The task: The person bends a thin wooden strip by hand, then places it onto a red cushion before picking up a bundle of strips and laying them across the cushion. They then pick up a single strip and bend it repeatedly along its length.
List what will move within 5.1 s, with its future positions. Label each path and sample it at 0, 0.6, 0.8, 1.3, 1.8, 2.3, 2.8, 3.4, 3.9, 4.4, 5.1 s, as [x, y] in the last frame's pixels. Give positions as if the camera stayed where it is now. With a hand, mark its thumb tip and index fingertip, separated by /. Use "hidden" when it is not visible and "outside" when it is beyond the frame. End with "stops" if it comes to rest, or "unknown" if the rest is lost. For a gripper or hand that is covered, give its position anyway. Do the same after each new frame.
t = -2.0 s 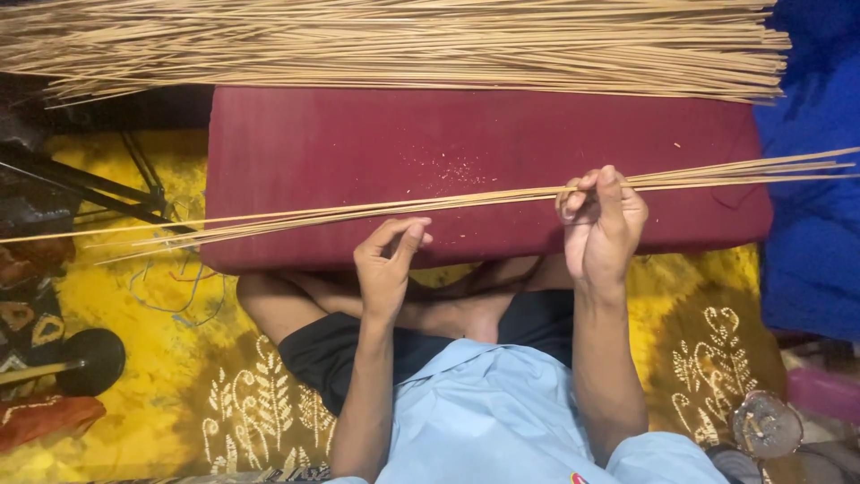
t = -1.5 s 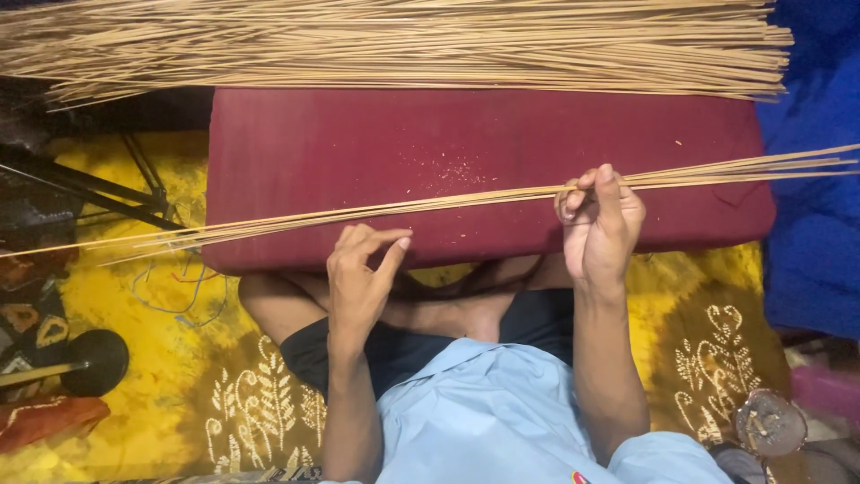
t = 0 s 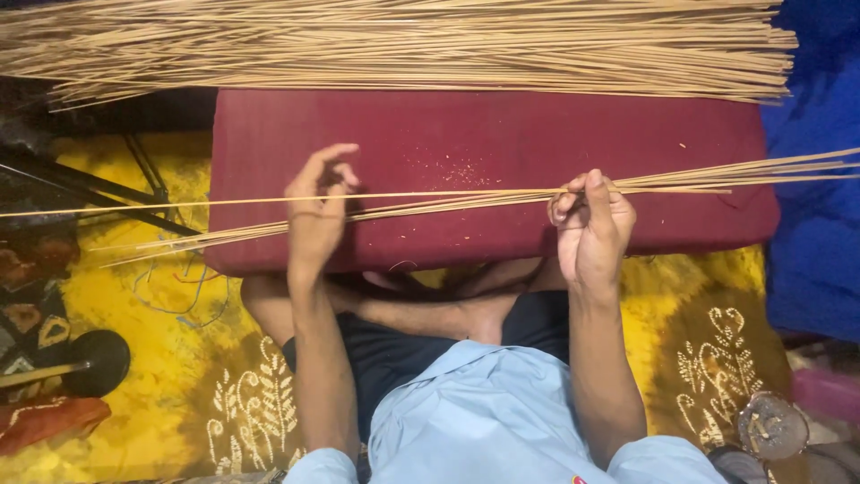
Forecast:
thin wooden strip: [363, 196] [346, 235] [335, 239] [321, 238] [322, 242] [323, 254] [322, 252] [334, 251] [389, 213] hidden hidden
left hand: [342, 190]/[356, 146] [435, 212]/[456, 211] [450, 218]/[472, 219] [406, 220]/[431, 221] [411, 222]/[434, 223] [430, 228]/[452, 227] [420, 225]/[442, 223] [448, 222]/[471, 223] [311, 217]/[336, 207] [305, 219]/[314, 241] [380, 222]/[378, 215]
right hand: [601, 176]/[576, 186] [584, 190]/[564, 190] [558, 208]/[542, 212] [568, 221]/[568, 200] [629, 204]/[600, 200] [633, 198]/[617, 209] [606, 206]/[603, 201] [576, 210]/[574, 208] [764, 175]/[807, 168] [765, 165]/[851, 156] [558, 200]/[559, 187]

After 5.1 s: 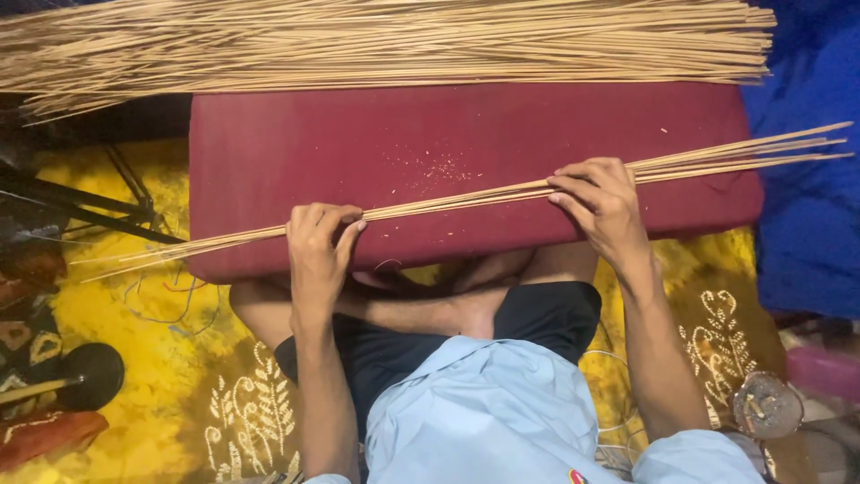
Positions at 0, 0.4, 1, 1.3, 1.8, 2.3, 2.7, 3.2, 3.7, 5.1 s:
left hand: [365, 224]/[363, 217] [376, 221]/[375, 211] [380, 217]/[375, 214] [376, 217]/[379, 216] [417, 230]/[409, 211] [398, 217]/[406, 214] [398, 217]/[404, 216] [402, 221]/[405, 214] [400, 220]/[402, 216] [403, 213]/[403, 213]
right hand: [548, 195]/[548, 182] [548, 179]/[549, 181] [538, 197]/[538, 188] [539, 192]/[537, 187] [541, 197]/[540, 198] [543, 189]/[541, 189] [546, 189]/[542, 188] [544, 191]/[540, 189] [542, 189]/[540, 187] [532, 188]/[531, 184]

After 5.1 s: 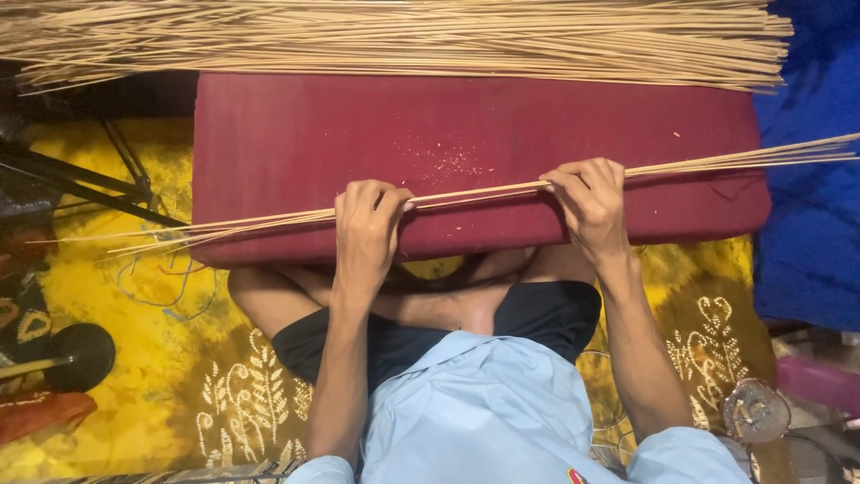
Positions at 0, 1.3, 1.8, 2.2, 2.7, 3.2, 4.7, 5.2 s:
thin wooden strip: hidden hidden hidden hidden hidden hidden [436, 72] [451, 178]
left hand: [411, 202]/[411, 202] [411, 203]/[411, 203] [408, 203]/[412, 200] [406, 203]/[408, 202] [414, 207]/[412, 203] [420, 224]/[422, 204] [238, 57]/[276, 67] [275, 196]/[324, 197]
right hand: [543, 182]/[542, 178] [544, 182]/[541, 179] [543, 184]/[540, 180] [543, 185]/[541, 181] [533, 195]/[536, 179] [528, 197]/[531, 189] [588, 63]/[597, 44] [686, 135]/[694, 135]

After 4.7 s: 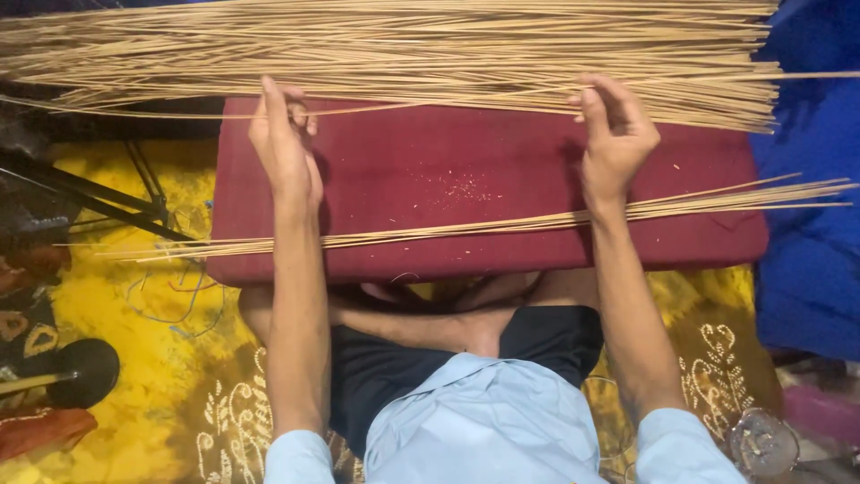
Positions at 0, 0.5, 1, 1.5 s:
thin wooden strip: [443, 101] [457, 197] [443, 202] [428, 194]
left hand: [263, 86]/[297, 95] [291, 213]/[337, 214] [335, 230]/[375, 236] [269, 238]/[296, 228]
right hand: [583, 93]/[591, 77] [675, 159]/[682, 159] [539, 161]/[542, 152] [473, 200]/[468, 183]

